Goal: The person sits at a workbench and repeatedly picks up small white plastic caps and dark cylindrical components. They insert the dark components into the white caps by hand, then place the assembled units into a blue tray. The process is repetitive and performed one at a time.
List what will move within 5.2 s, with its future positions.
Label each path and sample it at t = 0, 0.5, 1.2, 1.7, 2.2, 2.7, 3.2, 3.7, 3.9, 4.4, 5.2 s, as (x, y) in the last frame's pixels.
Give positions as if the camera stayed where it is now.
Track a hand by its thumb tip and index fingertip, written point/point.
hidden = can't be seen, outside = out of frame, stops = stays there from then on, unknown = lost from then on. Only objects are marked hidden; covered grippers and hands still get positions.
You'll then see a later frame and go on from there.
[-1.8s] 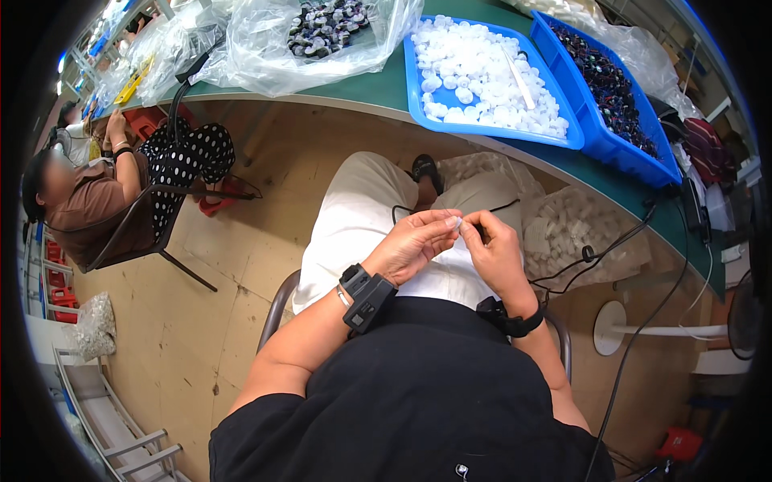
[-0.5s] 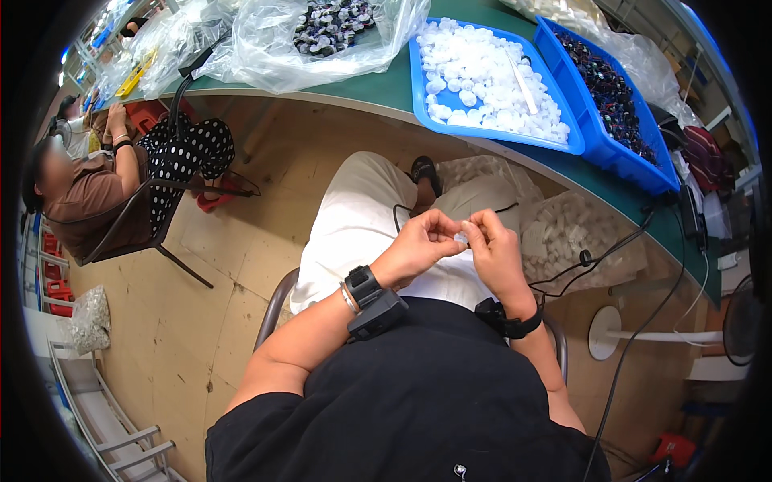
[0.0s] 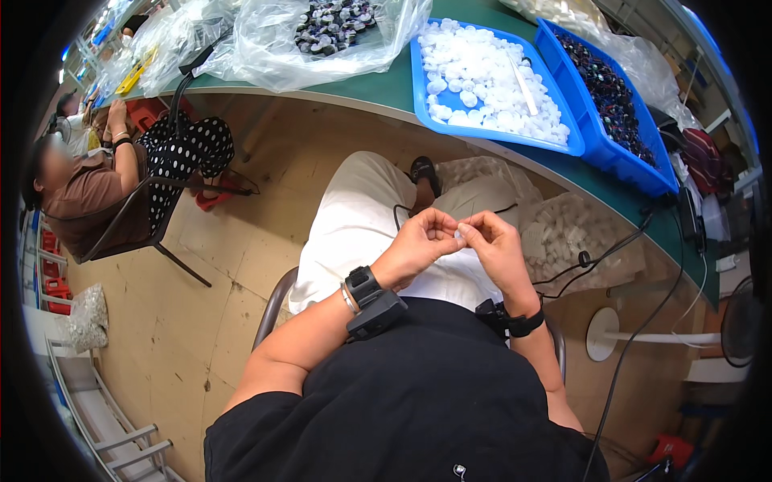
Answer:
small white plastic cap: (458, 235) (458, 222) (476, 204) (479, 198) (477, 202) (468, 210) (463, 201) (457, 156) hidden hidden hidden
dark cylindrical component: hidden hidden (468, 204) (472, 197) (469, 202) (462, 209) (459, 207) (463, 148) (367, 9) hidden hidden
left hand: (460, 237)/(456, 225) (454, 223)/(461, 233) (469, 215)/(470, 204) (474, 205)/(475, 189) (471, 211)/(472, 195) (464, 214)/(468, 210) (449, 192)/(465, 206) (433, 136)/(460, 157) (352, 6)/(386, 15) (436, 49)/(442, 50) (460, 74)/(457, 67)
right hand: (463, 228)/(463, 226) (468, 222)/(471, 220) (482, 196)/(478, 203) (486, 192)/(479, 196) (483, 196)/(478, 199) (474, 204)/(477, 212) (454, 215)/(464, 201) (475, 178)/(486, 155) (540, 96)/(539, 88) (530, 49)/(524, 49) (539, 65)/(537, 66)

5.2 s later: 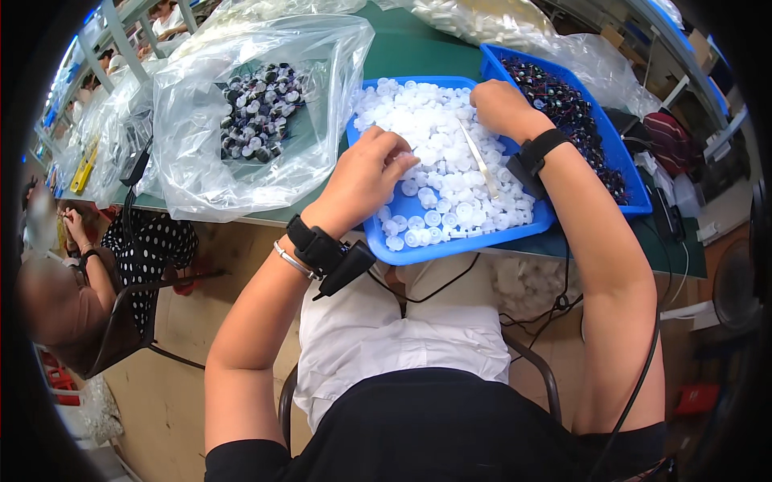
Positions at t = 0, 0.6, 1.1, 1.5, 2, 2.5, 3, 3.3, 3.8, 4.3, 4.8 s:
left hand: (407, 161)/(402, 150) (411, 218)/(422, 204) (428, 306)/(442, 290) (429, 310)/(446, 297) (425, 307)/(442, 294) (419, 299)/(434, 295) (424, 300)/(440, 295) (417, 296)/(440, 296) (420, 298)/(442, 301) (425, 302)/(447, 307) (431, 310)/(446, 304)
right hand: (490, 108)/(488, 108) (481, 107)/(481, 104) (464, 304)/(467, 304) (464, 314)/(469, 314) (459, 328)/(462, 331) (461, 326)/(465, 329) (460, 324)/(464, 327) (457, 326)/(462, 328) (455, 325)/(460, 327) (456, 324)/(459, 326) (453, 321)/(458, 317)

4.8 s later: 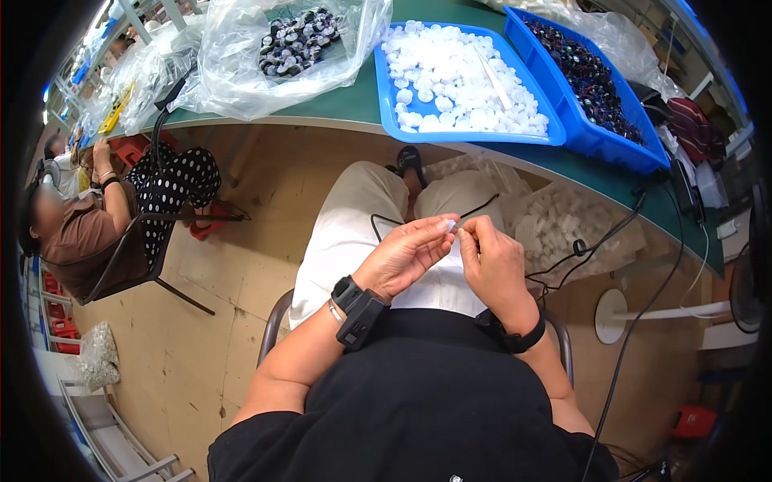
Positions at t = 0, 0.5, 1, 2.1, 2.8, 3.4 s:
small white plastic cap: (449, 224) (448, 225) (451, 231) (451, 233) (453, 244) (462, 229)
dark cylindrical component: hidden (475, 242) (476, 245) (475, 239) (465, 235) (455, 230)
left hand: (442, 220)/(458, 221) (437, 216)/(453, 222) (439, 220)/(458, 227) (452, 233)/(458, 224) (457, 252)/(452, 220) (455, 235)/(459, 230)

